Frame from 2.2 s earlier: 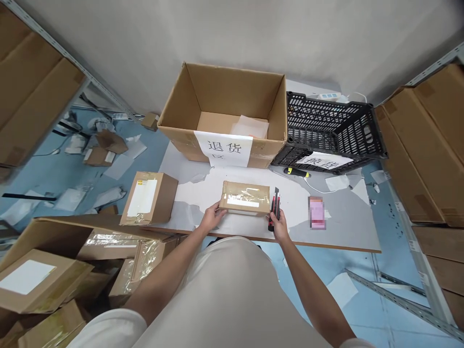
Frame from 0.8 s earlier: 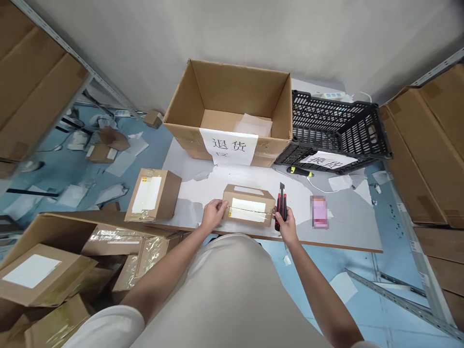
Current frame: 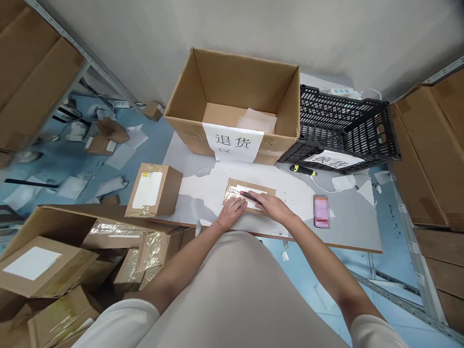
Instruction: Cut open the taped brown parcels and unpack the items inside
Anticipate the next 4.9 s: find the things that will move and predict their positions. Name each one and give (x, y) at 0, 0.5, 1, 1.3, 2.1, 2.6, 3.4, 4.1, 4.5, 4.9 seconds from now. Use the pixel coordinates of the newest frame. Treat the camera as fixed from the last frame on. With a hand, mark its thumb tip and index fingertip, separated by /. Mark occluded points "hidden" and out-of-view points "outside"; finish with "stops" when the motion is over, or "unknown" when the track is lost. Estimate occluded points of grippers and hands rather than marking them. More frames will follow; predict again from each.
red and black utility knife: (250, 197) (236, 196) (284, 205) (295, 212) (299, 212) (295, 226) (284, 199) (279, 226) (290, 196) (291, 209)
left hand: (245, 211)/(249, 206) (245, 211)/(249, 205) (246, 212)/(250, 205) (248, 213)/(251, 207) (250, 214)/(249, 184) (250, 213)/(249, 183) (240, 209)/(242, 197) (255, 185)/(256, 171) (236, 195)/(225, 185) (247, 206)/(245, 180)
right hand: (258, 205)/(251, 192) (255, 201)/(240, 193) (302, 213)/(281, 204) (317, 227)/(290, 211) (291, 220)/(290, 208) (289, 233)/(285, 220) (274, 201)/(273, 198) (274, 226)/(271, 226) (283, 199)/(282, 196) (284, 214)/(286, 204)

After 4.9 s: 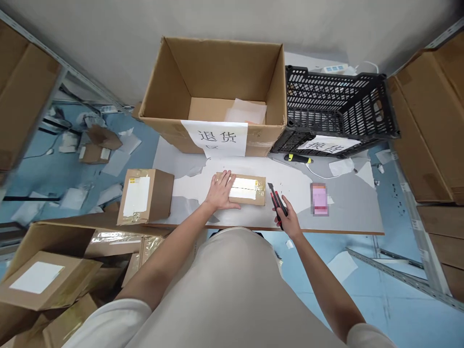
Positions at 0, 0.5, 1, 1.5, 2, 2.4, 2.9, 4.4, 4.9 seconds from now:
red and black utility knife: (278, 204) (278, 200) (279, 213) (283, 198) (279, 208) (273, 221) stops
left hand: (239, 202)/(235, 176) (241, 203)/(235, 175) (241, 204)/(234, 176) (239, 202)/(238, 186) (237, 206)/(241, 196) (235, 205)/(242, 196) (223, 203)/(221, 175) (223, 199)/(219, 177) (231, 199)/(219, 177)
right hand: (278, 206)/(280, 196) (278, 209)/(278, 196) (283, 221)/(278, 209) (281, 208)/(285, 198) (264, 194)/(267, 179) (257, 171)/(259, 170) (249, 198)/(246, 185) (258, 197)/(261, 180) unknown

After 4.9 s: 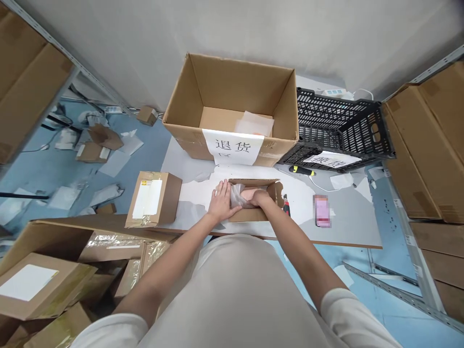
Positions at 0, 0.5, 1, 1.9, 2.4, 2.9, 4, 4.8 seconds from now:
taped brown parcel with white labels: (252, 200) (250, 200) (278, 201) stops
white foam wrapping sheet: (238, 196) (237, 196) (243, 203) (239, 218) (209, 221) (199, 206) stops
pink booklet with colorful cover: (249, 197) (248, 195) (272, 199) (268, 187) (266, 183) (250, 189) (256, 188) (246, 186)
left hand: (241, 206)/(230, 184) (244, 208)/(231, 184) (248, 221)/(239, 189) (211, 190)/(213, 187) (200, 205)/(194, 198) (227, 204)/(233, 203) (235, 208)/(233, 198) (240, 210)/(247, 205)

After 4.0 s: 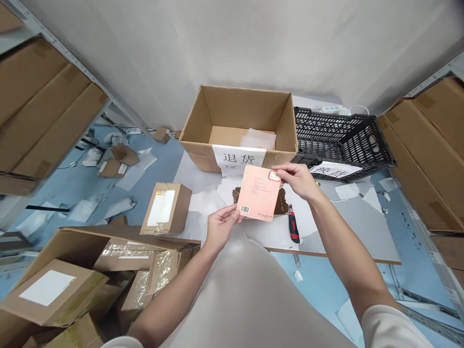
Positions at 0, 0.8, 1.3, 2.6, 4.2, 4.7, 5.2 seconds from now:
taped brown parcel with white labels: (280, 203) (280, 203) (280, 203) (280, 203) (278, 203) outside hidden
pink booklet with colorful cover: (259, 193) (250, 192) (255, 196) (267, 142) hidden hidden hidden
left hand: (240, 212)/(239, 204) (245, 213)/(252, 210) (238, 214)/(239, 209) (214, 234)/(218, 228) (246, 223)/(248, 203) unknown
right hand: (276, 172)/(271, 170) (265, 181)/(258, 171) (272, 174)/(264, 172) (272, 139)/(276, 138) (280, 243)/(299, 226) outside outside

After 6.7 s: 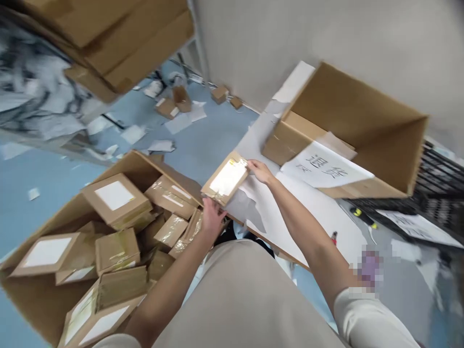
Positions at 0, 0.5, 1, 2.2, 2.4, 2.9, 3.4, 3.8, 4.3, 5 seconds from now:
taped brown parcel with yellow sticker: (227, 179) (308, 214) (309, 225) (298, 222) (297, 222) (300, 220) (302, 223) (297, 222) (300, 226) (295, 224)
left hand: (207, 197)/(217, 190) (293, 204)/(288, 195) (295, 218)/(292, 205) (288, 212)/(282, 213) (278, 208)/(277, 209) (283, 226)/(283, 216) (290, 210)/(281, 216) (275, 213)/(276, 208) (288, 213)/(281, 215) (272, 223)/(273, 214)
right hand: (247, 163)/(245, 164) (338, 240)/(333, 235) (335, 251)/(331, 248) (326, 235)/(317, 235) (330, 241)/(319, 234) (317, 250)/(319, 237) (331, 238)/(319, 240) (325, 248)/(323, 238) (329, 241)/(320, 242) (315, 254)/(316, 241)

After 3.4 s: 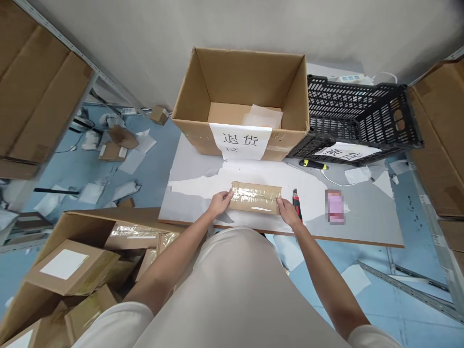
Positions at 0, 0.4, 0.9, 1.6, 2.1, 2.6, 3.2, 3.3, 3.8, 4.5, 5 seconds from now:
red and black utility knife: (297, 204) (297, 204) (297, 204) (297, 204) (297, 204) (297, 204) (296, 201) (300, 194) (248, 193) (247, 193) (253, 194)
left hand: (232, 193)/(231, 202) (226, 202)/(228, 196) (233, 196)/(232, 201) (229, 211)/(231, 202) (233, 201)/(232, 200) (238, 199)/(234, 199) (242, 210)/(242, 198) (242, 212)/(248, 204) (240, 208)/(248, 204) stops
right hand: (278, 199)/(275, 205) (282, 209)/(281, 201) (279, 202)/(277, 206) (278, 218)/(277, 206) (279, 206)/(276, 204) (280, 198)/(276, 202) (293, 210)/(301, 203) (297, 202)/(303, 193) (258, 199)/(246, 191) (260, 198)/(243, 190) (269, 199)/(253, 192)

